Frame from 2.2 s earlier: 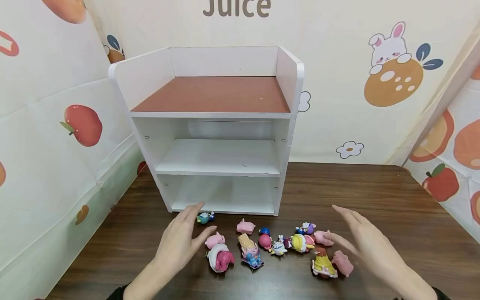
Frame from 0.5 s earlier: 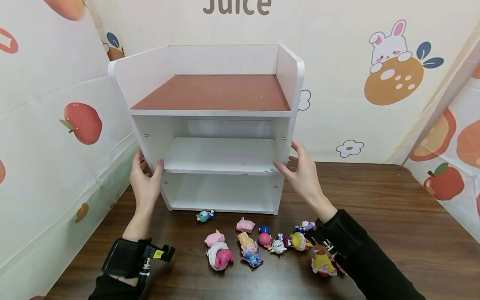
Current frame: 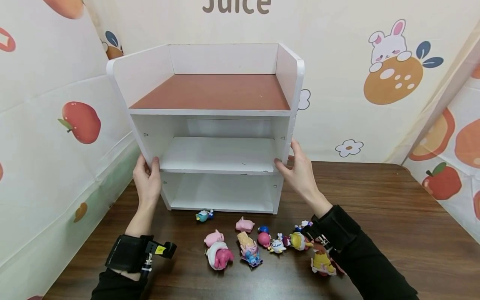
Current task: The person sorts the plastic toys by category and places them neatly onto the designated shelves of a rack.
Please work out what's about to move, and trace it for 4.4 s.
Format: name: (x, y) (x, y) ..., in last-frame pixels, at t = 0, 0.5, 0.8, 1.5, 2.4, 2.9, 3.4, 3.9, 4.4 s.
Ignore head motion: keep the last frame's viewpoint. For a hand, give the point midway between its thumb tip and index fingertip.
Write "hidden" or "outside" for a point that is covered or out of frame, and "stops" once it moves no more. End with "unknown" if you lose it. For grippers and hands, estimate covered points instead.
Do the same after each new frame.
white shelf rack with brown top: (217, 128) (217, 128) (217, 129) (237, 130) (269, 131) (278, 132) stops
left hand: (152, 154) (152, 154) (153, 154) (173, 155) (202, 157) (208, 156) stops
right hand: (281, 148) (281, 147) (282, 147) (303, 152) (335, 156) (343, 156) (348, 157) (357, 175) (334, 221)

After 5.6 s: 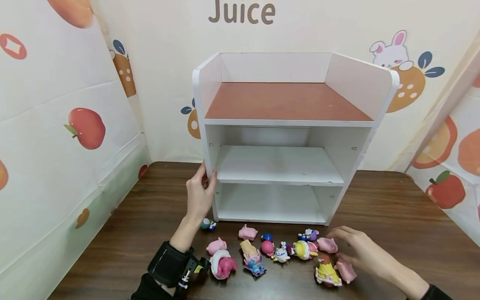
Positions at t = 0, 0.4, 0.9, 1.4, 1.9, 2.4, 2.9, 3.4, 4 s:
pink toy pig: (327, 245) (327, 245) (326, 244) (325, 243) (329, 238) (337, 220) (348, 183) (356, 128) (352, 99)
right hand: (334, 250) (334, 249) (332, 248) (329, 248) (333, 244) (337, 227) (353, 190) (367, 135) (361, 100)

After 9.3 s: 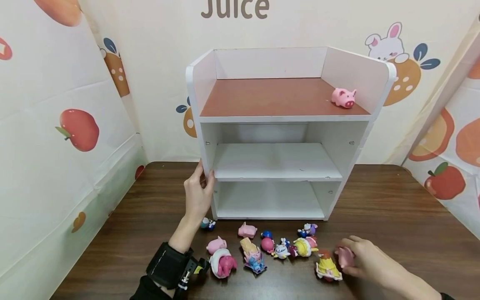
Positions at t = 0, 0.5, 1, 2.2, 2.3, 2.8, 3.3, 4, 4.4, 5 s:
pink toy pig: (345, 257) (345, 252) (346, 252) (344, 250) (344, 250) (343, 250) (337, 240) (339, 247) (338, 250) (339, 243)
right hand: (343, 262) (340, 256) (342, 258) (344, 241) (345, 242) (343, 244) (341, 237) (342, 251) (339, 256) (341, 248)

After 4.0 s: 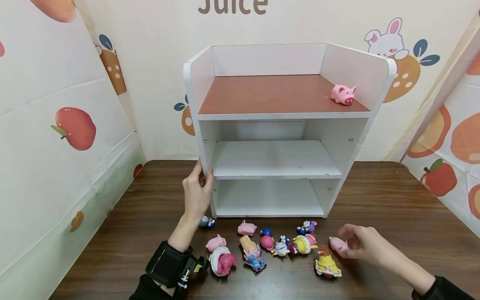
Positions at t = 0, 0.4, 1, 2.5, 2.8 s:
pink toy pig: (338, 245) (337, 248) (339, 241) (329, 142) hidden
right hand: (341, 248) (339, 254) (340, 246) (332, 149) unknown

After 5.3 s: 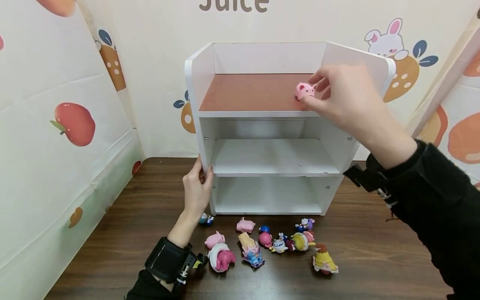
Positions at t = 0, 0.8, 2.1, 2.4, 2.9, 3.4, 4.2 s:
right hand: (305, 91) (285, 176) (250, 223) (243, 222) (239, 226) (243, 228) (248, 226)

